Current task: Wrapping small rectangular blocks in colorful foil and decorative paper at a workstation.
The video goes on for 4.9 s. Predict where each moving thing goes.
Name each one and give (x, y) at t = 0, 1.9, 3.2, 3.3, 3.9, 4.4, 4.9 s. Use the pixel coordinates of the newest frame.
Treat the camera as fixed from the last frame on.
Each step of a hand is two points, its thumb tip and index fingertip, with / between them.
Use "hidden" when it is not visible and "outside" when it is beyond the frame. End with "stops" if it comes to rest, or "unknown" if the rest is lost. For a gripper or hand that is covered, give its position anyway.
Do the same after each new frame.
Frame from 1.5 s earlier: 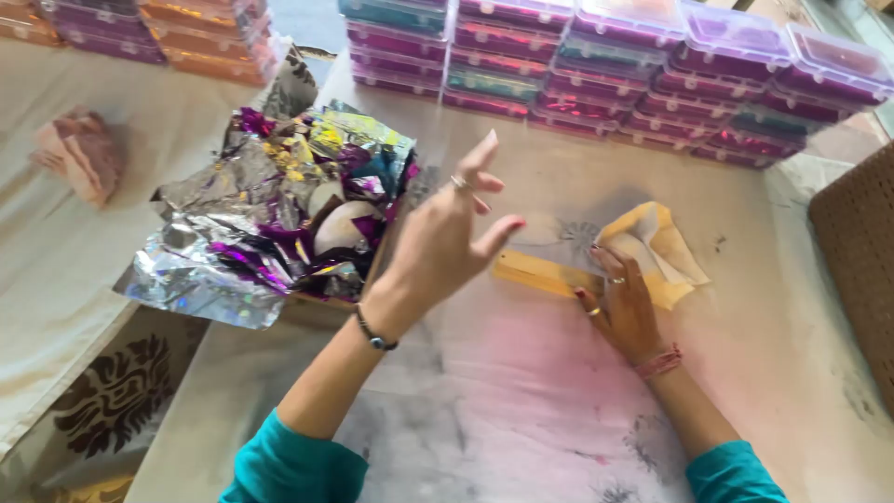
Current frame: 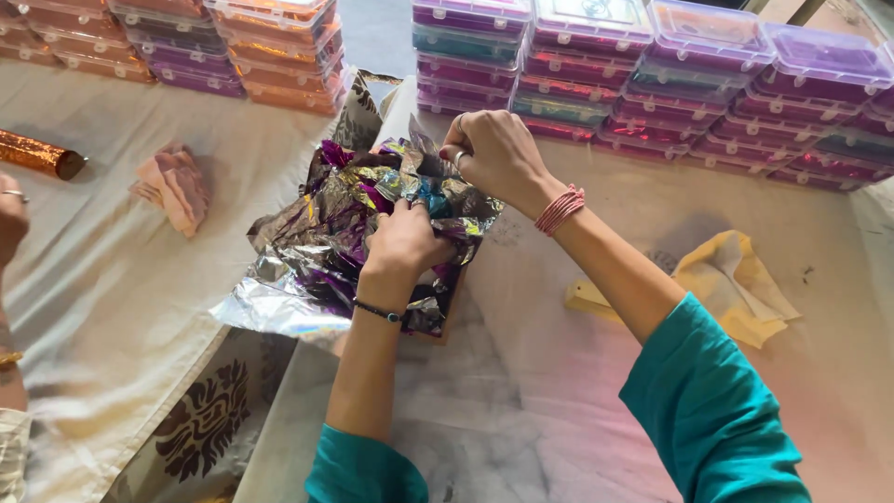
blue and silver foil sheet: (440, 196) hidden (626, 272) (634, 284) (615, 326) (620, 348) (625, 345)
yellow rectangular block: (590, 300) (590, 300) (618, 319) (614, 318) (694, 332) stops
left hand: (452, 248)/(420, 215) (447, 228)/(412, 176) (573, 261)/(553, 185) (583, 271)/(567, 195) (573, 297)/(565, 247) (599, 341)/(577, 289) (593, 384)/(590, 293)

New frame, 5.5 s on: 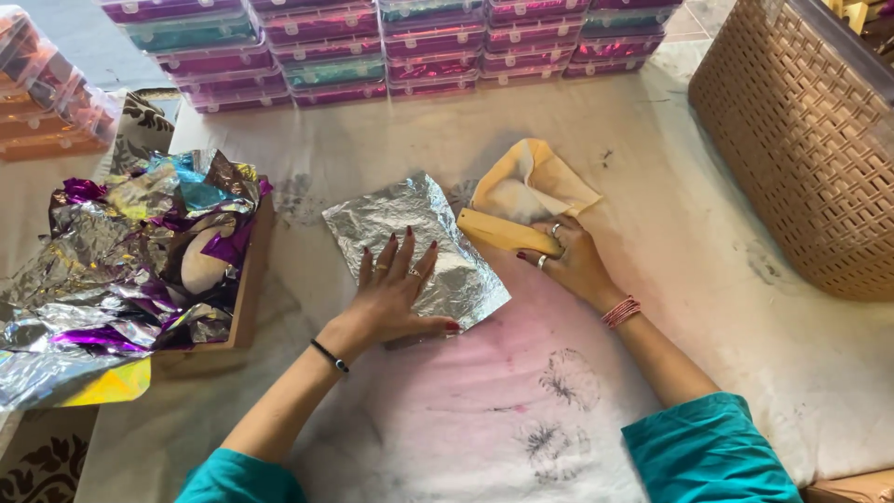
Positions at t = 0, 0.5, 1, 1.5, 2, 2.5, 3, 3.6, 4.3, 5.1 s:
blue and silver foil sheet: (422, 251) (426, 250) (434, 274) (425, 275) (425, 275) (425, 275) (422, 238) (426, 235) (421, 236) (414, 235)
yellow rectangular block: (508, 233) (513, 229) (436, 246) (441, 258) (441, 249) (437, 252) (425, 255) (436, 252) (433, 254) (429, 261)
left hand: (455, 332)/(432, 243) (446, 337)/(418, 244) (442, 348)/(414, 246) (397, 278)/(393, 239) (391, 265)/(383, 240) (386, 270)/(378, 247) (392, 304)/(377, 231) (393, 263)/(379, 229) (386, 250)/(372, 225) (379, 246)/(370, 225)
right hand: (521, 257)/(532, 230) (533, 251)/(537, 228) (465, 262)/(467, 231) (463, 272)/(462, 240) (481, 262)/(477, 231) (480, 265)/(472, 231) (493, 263)/(476, 237) (492, 249)/(471, 232) (479, 242)/(486, 214) (455, 278)/(457, 245)

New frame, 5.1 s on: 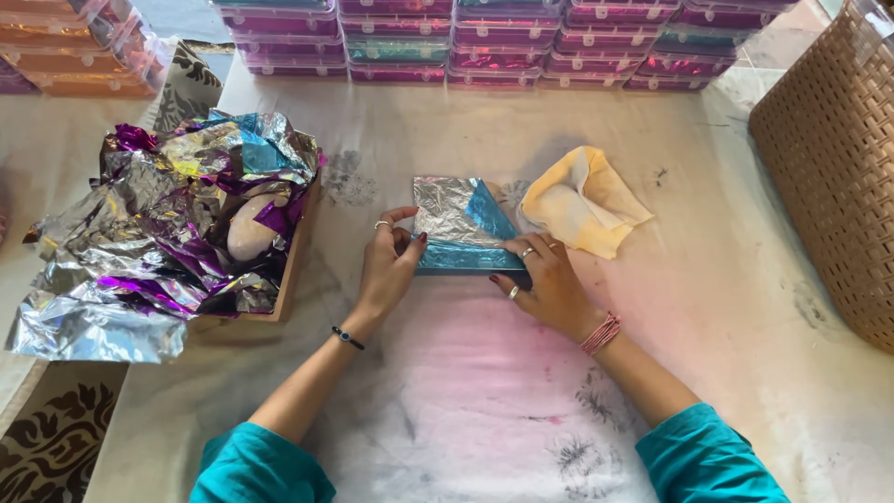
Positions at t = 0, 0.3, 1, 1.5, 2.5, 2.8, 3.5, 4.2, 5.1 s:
yellow rectangular block: (472, 258) (479, 261) (487, 264) (484, 263) (484, 269) (482, 268) (462, 276) (461, 273) (458, 258)
left hand: (422, 237)/(416, 214) (439, 245)/(437, 215) (479, 280)/(469, 245) (477, 280)/(463, 248) (475, 291)/(448, 255) (477, 289)/(449, 254) (470, 217)/(470, 208) (473, 216)/(471, 205) (465, 204)/(456, 173)
right hand: (498, 279)/(504, 245) (499, 281)/(504, 250) (540, 244)/(532, 224) (508, 281)/(506, 250) (516, 288)/(520, 253) (505, 290)/(507, 243) (495, 291)/(486, 258) (487, 288)/(487, 258) (486, 260)/(487, 240)

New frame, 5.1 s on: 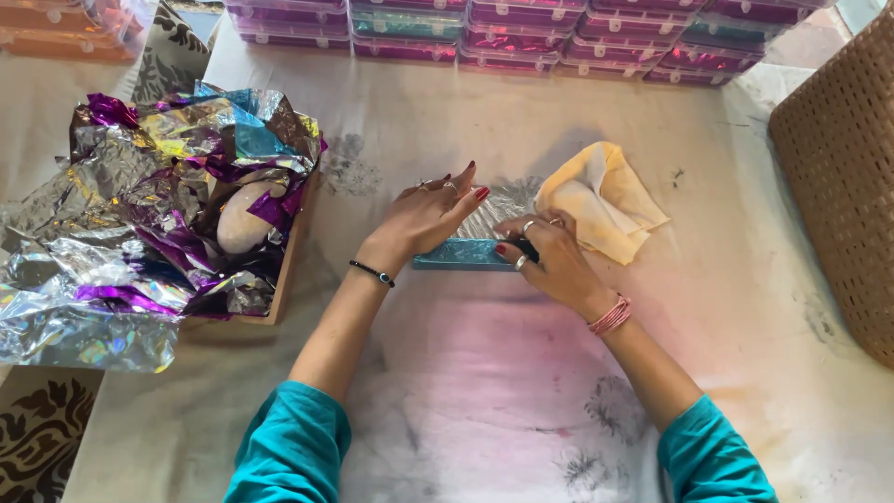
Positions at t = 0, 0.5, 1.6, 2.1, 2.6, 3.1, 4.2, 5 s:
blue and silver foil sheet: (475, 235) (477, 232) (469, 245) (490, 252) (491, 248) (487, 248) (485, 226) (485, 219)
yellow rectangular block: (468, 254) (471, 248) (475, 257) (490, 260) (491, 258) (487, 249) (485, 227) (485, 219)
left hand: (479, 199)/(468, 165) (477, 190)/(459, 160) (475, 186)/(457, 163) (456, 262)/(465, 233) (457, 271)/(466, 238) (460, 261)/(461, 240) (459, 230)/(459, 224) (456, 234)/(459, 205)
right hand: (498, 259)/(499, 238) (499, 251)/(497, 231) (488, 260)/(495, 242) (500, 246)/(508, 236) (511, 225)/(516, 225) (502, 265)/(509, 237) (512, 239)/(511, 225) (510, 233)/(513, 201)

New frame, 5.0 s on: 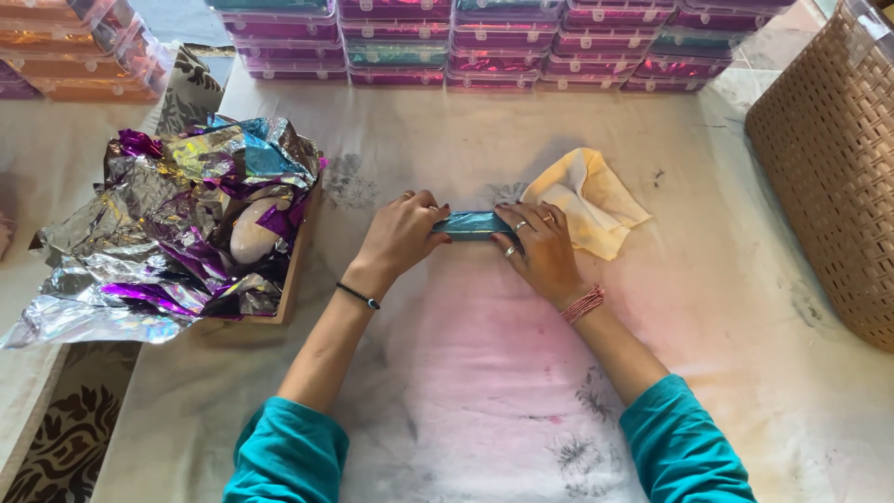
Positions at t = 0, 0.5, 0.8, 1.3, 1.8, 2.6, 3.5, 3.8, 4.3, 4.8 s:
blue and silver foil sheet: (472, 225) (401, 192) (384, 190) (377, 181) (382, 199) stops
yellow rectangular block: (472, 225) (401, 192) (384, 190) (377, 181) (382, 199) stops
yellow slotted block: hidden hidden hidden hidden hidden hidden hidden outside (606, 203) (547, 278)
yellow slotted block: hidden hidden hidden hidden hidden hidden hidden hidden (649, 185) (555, 248)
yellow rectangular block: hidden hidden hidden hidden hidden hidden hidden hidden (706, 193) (617, 280)
left hand: (446, 241)/(447, 213) (397, 213)/(368, 217) (381, 212)/(353, 213) (378, 209)/(351, 204) (511, 269)/(491, 218) (525, 296)/(501, 231) (528, 292)/(505, 228) (525, 294)/(501, 230) (533, 292)/(501, 225) (536, 284)/(516, 224)
right hand: (496, 237)/(497, 207) (500, 232)/(516, 190) (501, 230)/(526, 185) (500, 231)/(523, 185) (519, 219)/(529, 180) outside outside outside (669, 229)/(684, 219) (579, 278)/(576, 259)

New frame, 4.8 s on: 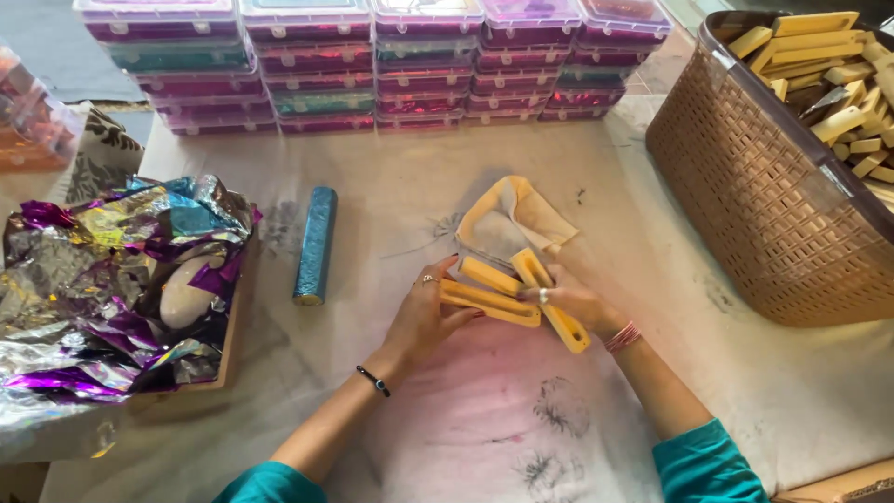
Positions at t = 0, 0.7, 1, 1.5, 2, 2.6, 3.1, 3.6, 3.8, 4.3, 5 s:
yellow and white cloth: (513, 219) (513, 219) (513, 219) (513, 219) (513, 219) (506, 220) (522, 214) (497, 251) (488, 268) (485, 275) (529, 252)
yellow slotted block: (489, 303) (493, 306) (479, 291) (490, 292) (484, 285) (474, 293) (472, 278) (461, 283) (454, 292) (490, 250) (470, 268)
yellow slotted block: (492, 275) (503, 290) (486, 275) (504, 270) (609, 214) (620, 261) stops
yellow rectangular block: (550, 300) (645, 242) (669, 270) stops
left hand: (479, 311)/(453, 255) (480, 315)/(464, 273) (466, 299)/(441, 263) (464, 304)/(468, 274) (467, 304)/(463, 272) (449, 313)/(448, 279) (445, 299)/(431, 276) (455, 299)/(441, 281) (454, 303)/(442, 286) (453, 303)/(442, 285) (454, 301)/(446, 277)
right hand: (519, 299)/(515, 280) (625, 243)/(645, 224) (592, 250)/(621, 215) (543, 274)/(541, 249) (599, 237)/(628, 227) (514, 263)/(533, 217) (517, 217)/(523, 208) (492, 285)/(487, 260) (481, 306)/(469, 276) (475, 308)/(459, 297) (498, 282)/(486, 263)

